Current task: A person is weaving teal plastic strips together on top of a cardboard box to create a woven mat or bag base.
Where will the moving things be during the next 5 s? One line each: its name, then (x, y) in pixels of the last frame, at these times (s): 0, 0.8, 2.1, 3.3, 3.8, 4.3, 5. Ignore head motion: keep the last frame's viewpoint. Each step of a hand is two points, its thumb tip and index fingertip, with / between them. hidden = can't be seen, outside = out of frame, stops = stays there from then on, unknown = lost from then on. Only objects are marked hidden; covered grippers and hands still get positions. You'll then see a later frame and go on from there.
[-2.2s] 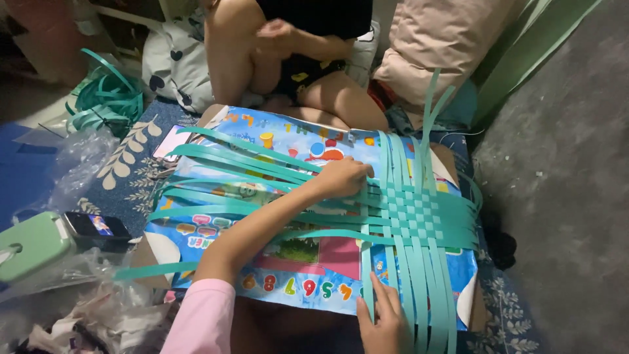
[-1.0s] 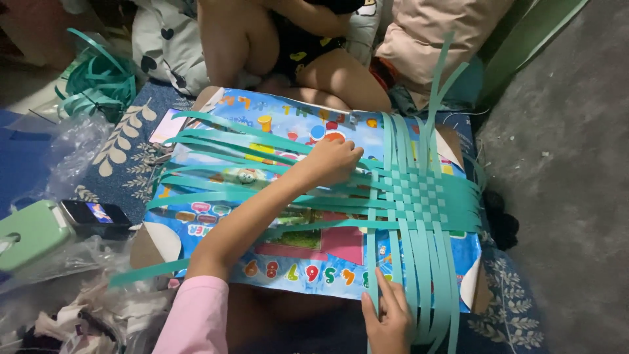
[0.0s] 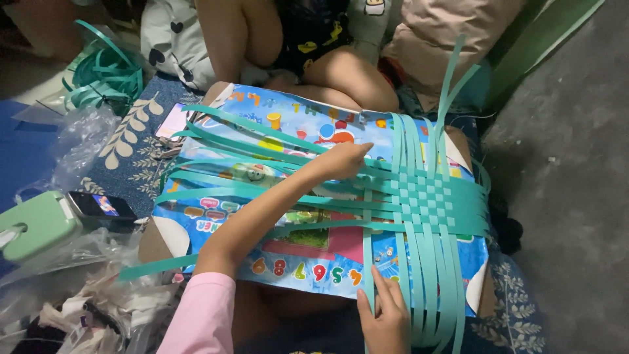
light teal plastic strip: (369, 261) (364, 252) (378, 254) (377, 253) (388, 257) (397, 259) (403, 262)
left hand: (354, 162)/(373, 143) (350, 163)/(364, 171) (370, 133)/(373, 126) (377, 151)/(382, 136) (391, 129)/(386, 114) (395, 132)/(391, 107) (402, 158)/(400, 149)
right hand: (358, 295)/(373, 269) (359, 285)/(370, 260) (374, 302)/(399, 270) (369, 295)/(380, 264) (387, 331)/(388, 308) (406, 333)/(403, 324) (418, 336)/(416, 321)

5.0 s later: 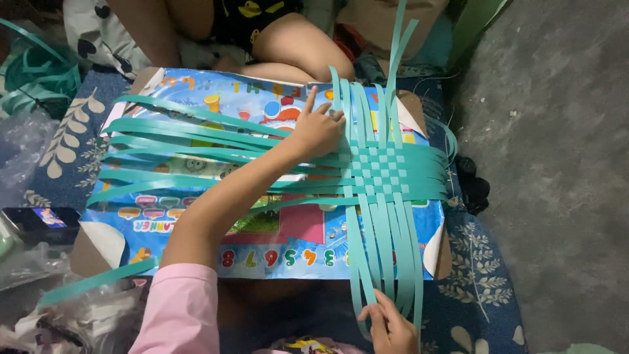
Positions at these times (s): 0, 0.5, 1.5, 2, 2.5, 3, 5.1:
light teal plastic strip: (353, 236) (329, 236) (328, 239) (333, 235) (340, 224) (347, 221) (317, 341)
left hand: (344, 129)/(344, 120) (340, 135)/(343, 114) (344, 135)/(352, 117) (346, 136)/(351, 117) (343, 128)/(350, 114) (345, 117)/(342, 96) (337, 321)/(342, 290)
right hand: (371, 307)/(370, 293) (332, 313)/(329, 297) (335, 240)/(348, 216) (342, 233)/(353, 212) (327, 244)/(333, 231) (336, 250)/(338, 233) outside

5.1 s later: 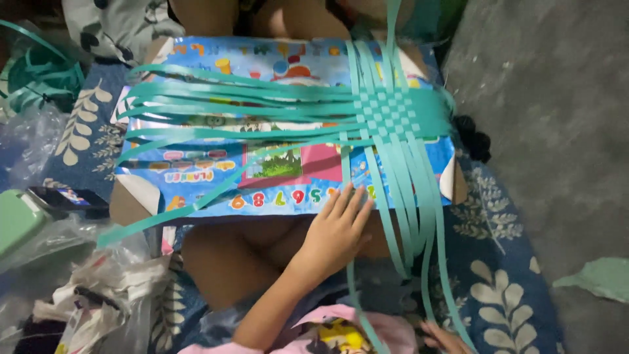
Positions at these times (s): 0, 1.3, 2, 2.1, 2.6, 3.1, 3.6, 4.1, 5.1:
light teal plastic strip: (350, 265) (327, 173) (328, 160) (325, 157) (347, 151) (341, 149) (339, 152) (337, 149) (325, 135)
teal plastic strip: (255, 159) (255, 159) (263, 126) (261, 123) (288, 77) stops
left hand: (370, 234)/(373, 201) (261, 137)/(256, 125) (130, 153)/(140, 141) (105, 161)/(121, 143) (140, 162)/(97, 130) (223, 213)/(224, 207) (311, 134)/(313, 127) (318, 127)/(312, 120) (298, 100)/(298, 75)
right hand: (430, 343)/(427, 319) (325, 183)/(331, 175) (334, 170)/(335, 176) (329, 167)/(332, 174) (354, 153)/(359, 166) (348, 150)/(353, 166) (344, 154)/(349, 166) (341, 155)/(348, 163) (332, 137)/(325, 142)

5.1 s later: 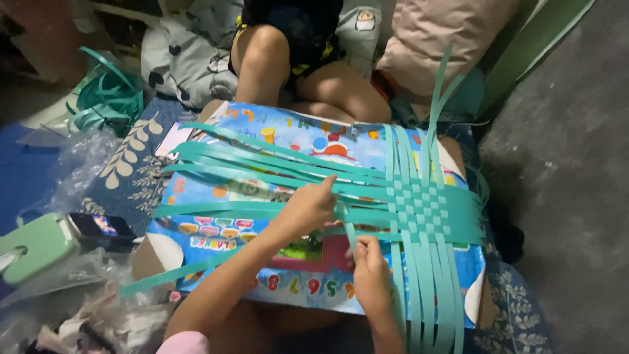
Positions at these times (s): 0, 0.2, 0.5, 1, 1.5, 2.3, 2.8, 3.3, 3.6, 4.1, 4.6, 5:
light teal plastic strip: (353, 241) (352, 237) (351, 242) (349, 240) (358, 253) (376, 269) (371, 258) (385, 265) (388, 267) (387, 259) stops
left hand: (332, 202)/(336, 175) (316, 203)/(326, 204) (329, 210)/(349, 201) (332, 196)/(344, 202) (328, 174)/(333, 175) (343, 168)/(352, 160) (340, 150)/(370, 126) (370, 161)/(392, 128) (374, 168)/(394, 139) (374, 186)/(392, 182) (343, 201)/(351, 189) (362, 180)/(368, 175)
right hand: (359, 245)/(351, 246) (357, 242)/(349, 235) (357, 249)/(352, 241) (354, 245)/(355, 237) (358, 269)/(363, 249) (394, 203)/(400, 205) (373, 238)/(384, 239) (382, 195)/(367, 191) (384, 186)/(387, 167) (373, 208)/(370, 203) (379, 212)/(375, 211) (380, 211)/(374, 206)

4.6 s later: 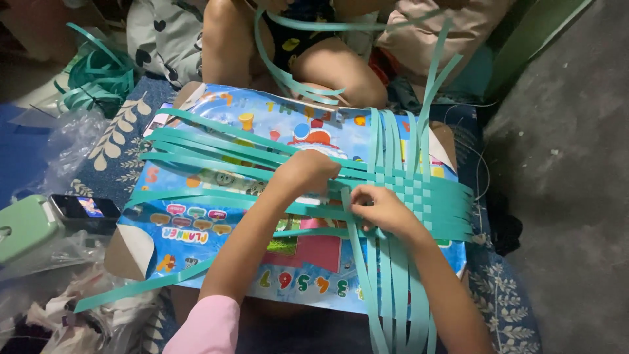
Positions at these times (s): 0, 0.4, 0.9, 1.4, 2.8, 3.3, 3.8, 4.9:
light teal plastic strip: (358, 256) (360, 254) (350, 252) (349, 250) (353, 256) (349, 243) (352, 280) (355, 277)
left hand: (320, 194)/(329, 181) (334, 173)/(342, 168) (336, 177)/(343, 166) (335, 177)/(345, 169) (340, 180)/(346, 178) (334, 181)/(343, 179) (312, 212)/(311, 216) (313, 200)/(312, 201)
right hand: (350, 208)/(347, 206) (352, 207)/(348, 201) (350, 199)/(347, 196) (346, 196)/(350, 192) (357, 186)/(355, 177) (341, 275)/(354, 249) (348, 302)/(357, 280) (351, 288)/(358, 266)

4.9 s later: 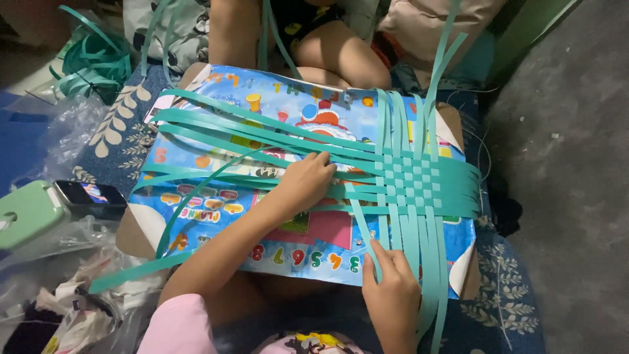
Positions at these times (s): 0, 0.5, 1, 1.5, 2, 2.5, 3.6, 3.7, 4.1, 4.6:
light teal plastic strip: (371, 248) (368, 246) (373, 244) (370, 240) (367, 239) (365, 237) (358, 237) (357, 237) (352, 240) (347, 238)
left hand: (325, 176)/(324, 178) (334, 184)/(327, 169) (345, 155)/(332, 180) (326, 163)/(351, 173) (332, 175)/(339, 182) (340, 166)/(339, 170) (351, 149)/(354, 145) (350, 151)/(354, 147) (355, 150)/(351, 150) (330, 159)/(340, 154)
right hand: (367, 259)/(373, 238) (363, 256)/(370, 233) (369, 257)/(381, 234) (369, 256)/(376, 236) (365, 253)/(373, 235) (363, 251)/(370, 231) (351, 266)/(362, 239) (352, 266)/(362, 240) (343, 278)/(358, 245) (345, 273)/(354, 244)

